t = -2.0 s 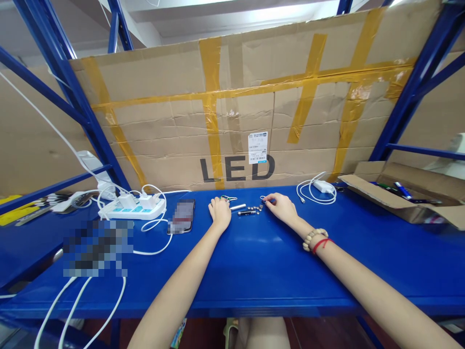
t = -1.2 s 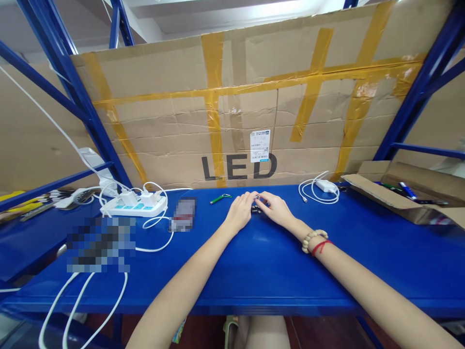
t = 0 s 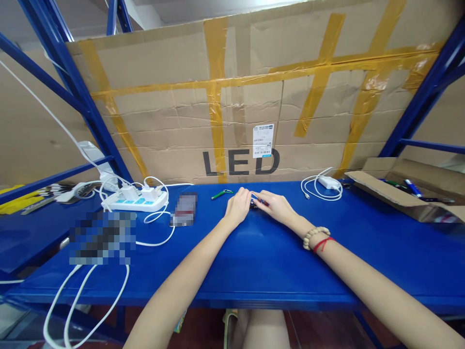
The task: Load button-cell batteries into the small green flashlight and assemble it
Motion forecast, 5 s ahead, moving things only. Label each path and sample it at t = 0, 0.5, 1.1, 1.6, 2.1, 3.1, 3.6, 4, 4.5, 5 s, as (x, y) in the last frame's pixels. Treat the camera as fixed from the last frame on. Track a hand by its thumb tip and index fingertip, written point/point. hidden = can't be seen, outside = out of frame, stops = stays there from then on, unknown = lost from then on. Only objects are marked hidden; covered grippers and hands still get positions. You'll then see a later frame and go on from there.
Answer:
silver flashlight body: (252, 197) (255, 200) (255, 194) (257, 196) (260, 201) (257, 200) (256, 199) (254, 199) (257, 204) (257, 205)
silver flashlight cap with clip: (256, 198) (259, 203) (259, 194) (262, 190) (273, 186) (269, 193) hidden hidden hidden hidden
left hand: (250, 194)/(250, 200) (253, 195)/(254, 202) (255, 194)/(255, 199) (256, 198)/(258, 199) (262, 201)/(261, 201) (261, 202)/(259, 200) (256, 200)/(255, 198) (255, 198)/(255, 198) (260, 206)/(260, 202) (261, 205)/(259, 202)
right hand: (255, 201)/(250, 196) (256, 203)/(258, 206) (258, 197)/(258, 200) (262, 193)/(259, 193) (276, 186)/(271, 184) (273, 192)/(270, 189) (257, 191)/(257, 197) (259, 191)/(256, 192) (267, 189)/(265, 191) (270, 194)/(269, 198)

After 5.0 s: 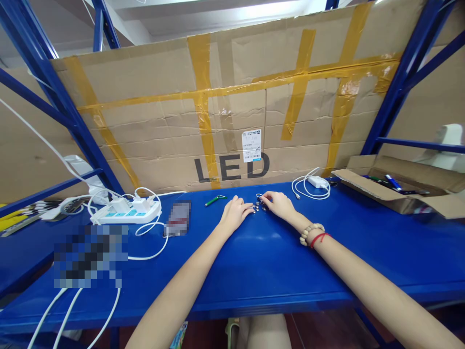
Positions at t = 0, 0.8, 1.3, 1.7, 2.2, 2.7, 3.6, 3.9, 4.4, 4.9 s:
green flashlight body: (211, 202) (211, 202) (211, 202) (211, 202) hidden hidden (247, 202) stops
green flashlight cap with clip: (222, 197) (222, 197) (222, 197) (222, 197) (222, 197) (222, 197) hidden hidden (254, 202) (254, 202)
left hand: (254, 209)/(252, 206) (255, 212)/(252, 207) (253, 208)/(251, 206) (237, 200)/(235, 196) (221, 203)/(222, 197) (219, 200)/(221, 201) (244, 201)/(250, 196) (245, 202)/(251, 197) (247, 202)/(247, 201) (244, 200)/(244, 205)
right hand: (262, 197)/(262, 202) (264, 197)/(264, 201) (265, 196)/(267, 203) (262, 197)/(266, 207) (258, 198)/(266, 212) (277, 228)/(263, 216) (247, 211)/(247, 208) (248, 208)/(248, 204) (249, 206)/(248, 203) (249, 204)/(246, 199)

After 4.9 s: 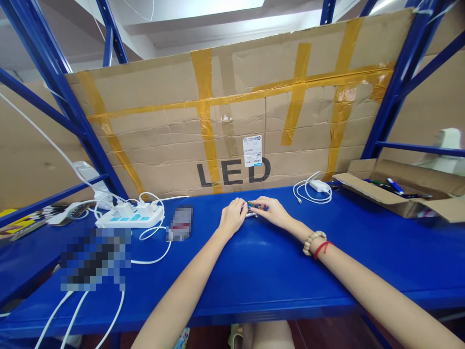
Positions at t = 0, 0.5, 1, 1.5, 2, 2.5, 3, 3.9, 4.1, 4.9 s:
green flashlight body: (249, 206) (250, 206) (250, 208) (248, 204) (246, 210) (249, 212) (248, 208) (250, 206) (250, 206) (254, 214)
green flashlight cap with clip: (256, 206) (257, 209) (256, 211) (251, 203) (252, 198) (264, 199) hidden hidden hidden hidden
left hand: (246, 204)/(246, 209) (247, 206)/(245, 209) (247, 207)/(245, 213) (248, 205)/(246, 209) (250, 208)/(248, 210) (255, 211)/(251, 212) (253, 209)/(249, 208) (251, 208)/(249, 209) (253, 208)/(251, 206) (256, 217)/(259, 214)
right hand: (251, 209)/(248, 204) (252, 211)/(250, 211) (252, 215)/(253, 217) (251, 207)/(251, 211) (255, 200)/(250, 200) (266, 197)/(262, 197) (254, 197)/(252, 202) (255, 202)/(250, 199) (262, 195)/(258, 193) (260, 204)/(256, 204)

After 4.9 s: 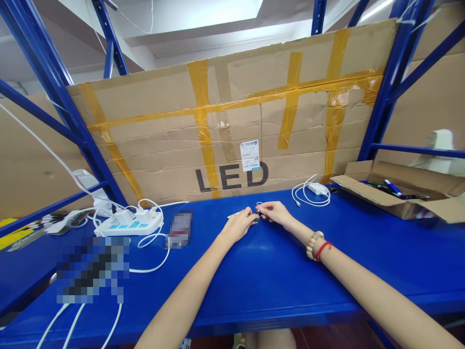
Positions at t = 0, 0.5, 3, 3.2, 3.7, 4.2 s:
green flashlight body: (253, 219) (254, 223) (257, 232) stops
right hand: (259, 208)/(255, 209) (262, 216)/(260, 217) (255, 213)/(258, 222) (255, 214)/(258, 221) (255, 214)/(258, 222) (255, 209)/(256, 217)

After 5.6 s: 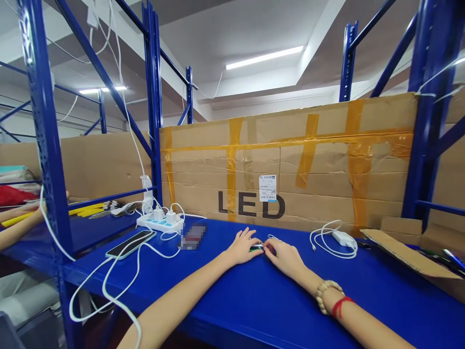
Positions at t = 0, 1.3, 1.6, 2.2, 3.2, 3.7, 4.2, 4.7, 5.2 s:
green flashlight body: (255, 249) (255, 249) (257, 249) hidden (257, 240) (256, 238) (256, 241) stops
silver flashlight body: (254, 243) (254, 243) (258, 246) hidden (239, 234) stops
silver flashlight body: hidden hidden hidden (244, 236) (231, 233) stops
left hand: (262, 252)/(261, 245) (263, 252)/(261, 243) (263, 253)/(262, 245) (245, 238)/(245, 239) (258, 244)/(259, 242) (257, 243)/(259, 235) (257, 245)/(260, 236) (258, 246)/(262, 239) (259, 246)/(263, 240)

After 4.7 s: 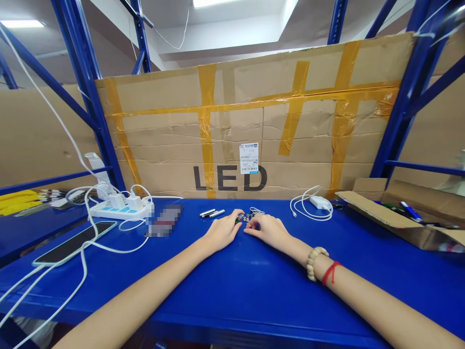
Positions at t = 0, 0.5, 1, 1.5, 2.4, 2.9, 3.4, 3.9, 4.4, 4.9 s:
left hand: (240, 223)/(244, 215) (241, 222)/(245, 216) (243, 222)/(246, 218) (243, 223)/(245, 218) (243, 223)/(248, 219) (244, 224)/(248, 221) (239, 223)/(244, 221) (239, 220)/(241, 219) (247, 226)/(246, 226) (247, 226)/(245, 226)
right hand: (245, 229)/(248, 230) (247, 224)/(248, 226) (246, 217)/(243, 217) (246, 218)/(245, 218) (245, 219)/(245, 221) (244, 221)/(244, 223) (243, 224)/(243, 223) (248, 224)/(249, 219) (250, 226)/(247, 226) (250, 226)/(248, 228)

